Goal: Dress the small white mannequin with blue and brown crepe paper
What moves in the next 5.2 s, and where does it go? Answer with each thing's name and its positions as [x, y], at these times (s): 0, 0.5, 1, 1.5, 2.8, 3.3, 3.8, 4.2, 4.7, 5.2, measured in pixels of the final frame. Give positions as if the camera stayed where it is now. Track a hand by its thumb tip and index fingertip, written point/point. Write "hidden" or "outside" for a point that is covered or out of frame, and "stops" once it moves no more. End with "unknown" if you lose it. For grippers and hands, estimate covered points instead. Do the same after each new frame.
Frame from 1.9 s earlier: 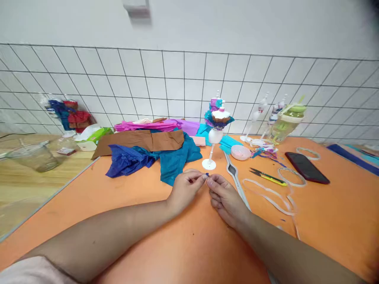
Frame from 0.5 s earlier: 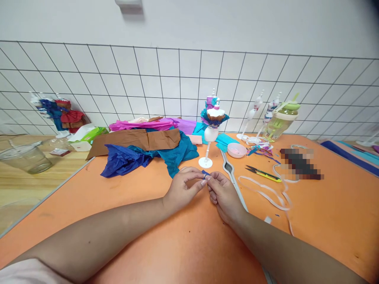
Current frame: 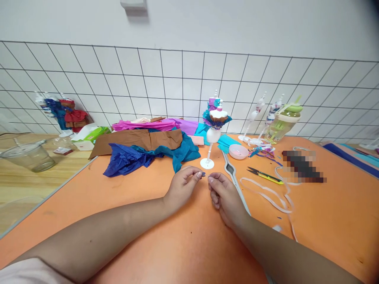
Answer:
small pleated blue crepe paper piece: [203, 174] [207, 180] [209, 181] [206, 190] [203, 192] [207, 184] [205, 186] [204, 190] [204, 192] [209, 183]
left hand: [201, 173]/[204, 178] [205, 178]/[207, 183] [205, 179]/[205, 184] [210, 190]/[205, 198] [207, 191]/[200, 189] [208, 182]/[206, 185] [208, 182]/[208, 188] [210, 184]/[205, 192] [208, 189]/[207, 188] [211, 184]/[207, 185]
right hand: [209, 177]/[211, 179] [207, 182]/[207, 178] [209, 181]/[206, 182] [206, 191]/[203, 189] [206, 189]/[206, 191] [207, 183]/[207, 183] [208, 183]/[210, 184] [209, 185]/[207, 184] [211, 189]/[202, 189] [211, 184]/[214, 187]

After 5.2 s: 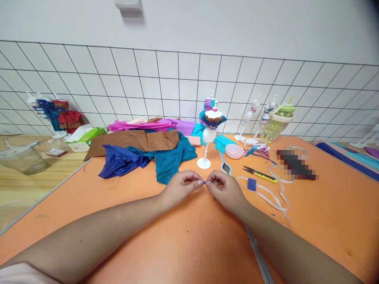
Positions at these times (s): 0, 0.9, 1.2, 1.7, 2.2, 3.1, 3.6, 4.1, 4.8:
small pleated blue crepe paper piece: [205, 182] [200, 188] [202, 179] [198, 174] [203, 182] [203, 179] [203, 181] [200, 178] [203, 178]
left hand: [206, 183]/[203, 185] [202, 187]/[203, 188] [198, 174]/[203, 175] [202, 178]/[202, 178] [206, 186]/[205, 188] [204, 183]/[203, 177] [209, 188]/[202, 180] [203, 178]/[198, 176] [202, 181]/[201, 175]
right hand: [207, 184]/[210, 186] [209, 186]/[202, 184] [211, 180]/[205, 180] [203, 184]/[202, 180] [206, 183]/[205, 180] [207, 179]/[208, 182] [207, 184]/[206, 181] [208, 180]/[208, 179] [201, 181]/[202, 182]

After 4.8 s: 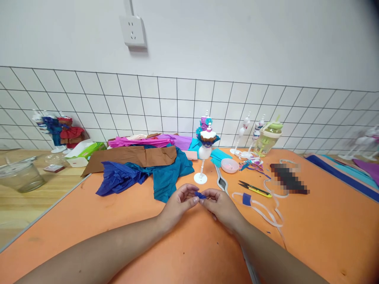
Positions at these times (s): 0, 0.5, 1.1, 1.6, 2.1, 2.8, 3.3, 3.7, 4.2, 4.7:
small pleated blue crepe paper piece: [200, 196] [235, 139] [236, 142] [235, 143] [234, 143] [234, 144] [239, 145] [235, 147] stops
small white mannequin with blue and brown ruffles: [205, 151] [203, 148] [221, 162] [225, 162] [225, 161] [228, 162] [228, 165] stops
left hand: [199, 199]/[198, 192] [216, 141]/[211, 139] [229, 143]/[228, 150] [233, 144]/[231, 148] [236, 143]/[232, 147] [241, 146]/[235, 147] [241, 157]/[236, 154] [246, 150]/[239, 156] stops
right hand: [197, 199]/[199, 200] [234, 141]/[231, 145] [233, 143]/[233, 147] [235, 145]/[234, 148] [235, 146]/[234, 148] [239, 146]/[237, 148] [242, 148]/[242, 150] [239, 148]/[238, 151] [239, 148]/[241, 148] [243, 143]/[254, 142]

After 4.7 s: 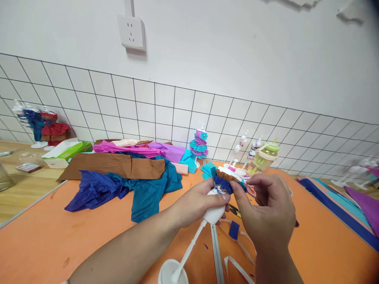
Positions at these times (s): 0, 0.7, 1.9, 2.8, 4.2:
small white mannequin with blue and brown ruffles: [216, 206] [215, 205] [193, 184] [198, 179] [198, 174]
left hand: [235, 196]/[228, 191] [235, 196]/[227, 193] [205, 171]/[205, 171] [210, 177]/[205, 165] [194, 195]/[194, 174]
right hand: [235, 183]/[247, 185] [234, 185]/[257, 170] [187, 224]/[180, 227] [193, 200]/[189, 204] [237, 226]/[235, 220]

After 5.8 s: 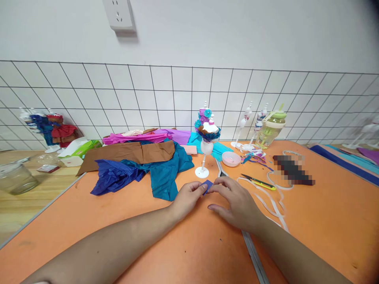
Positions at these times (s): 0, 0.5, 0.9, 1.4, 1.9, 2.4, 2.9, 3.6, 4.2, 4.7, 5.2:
small blue crepe paper square: [207, 187] [208, 187] [210, 188] [210, 197] [212, 198] [211, 199] [213, 199] [213, 201] [213, 201] stops
left hand: [209, 184]/[209, 193] [211, 188]/[207, 199] [212, 189]/[215, 193] [211, 202]/[211, 198] [208, 202]/[209, 205] [209, 203]/[211, 205] [209, 203]/[211, 205] [211, 203]/[209, 205] [211, 203]/[211, 204] stops
right hand: [211, 203]/[209, 192] [217, 194]/[214, 193] [214, 195]/[212, 198] [215, 203]/[213, 205] [216, 201]/[217, 205] [217, 202]/[216, 207] [217, 202]/[215, 204] [216, 203]/[218, 209] [217, 201]/[218, 205] stops

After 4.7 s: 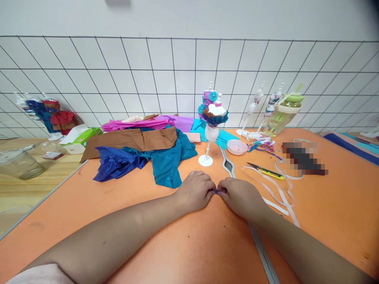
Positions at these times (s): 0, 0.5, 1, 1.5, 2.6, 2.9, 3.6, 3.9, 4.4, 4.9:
small blue crepe paper square: [216, 191] [216, 192] [217, 193] [215, 181] [216, 186] [213, 190] hidden hidden hidden hidden
yellow and black thread snips: [266, 171] [266, 171] [266, 171] [266, 171] [266, 171] [266, 171] [262, 172] [262, 174] [274, 152] [279, 170]
left hand: [213, 191]/[214, 192] [213, 194]/[216, 192] [215, 193]/[215, 193] [213, 178]/[209, 181] [216, 182]/[216, 178] [210, 188]/[213, 191] [210, 190]/[210, 190] [204, 178]/[208, 179] [209, 182]/[217, 182] [211, 184]/[218, 184]
right hand: [222, 190]/[221, 193] [223, 189]/[222, 195] [222, 192]/[222, 197] [223, 184]/[223, 188] [221, 185]/[220, 187] [226, 182]/[220, 183] [259, 171]/[253, 166] [265, 172]/[257, 167] [277, 154]/[274, 152] [279, 175]/[280, 177]

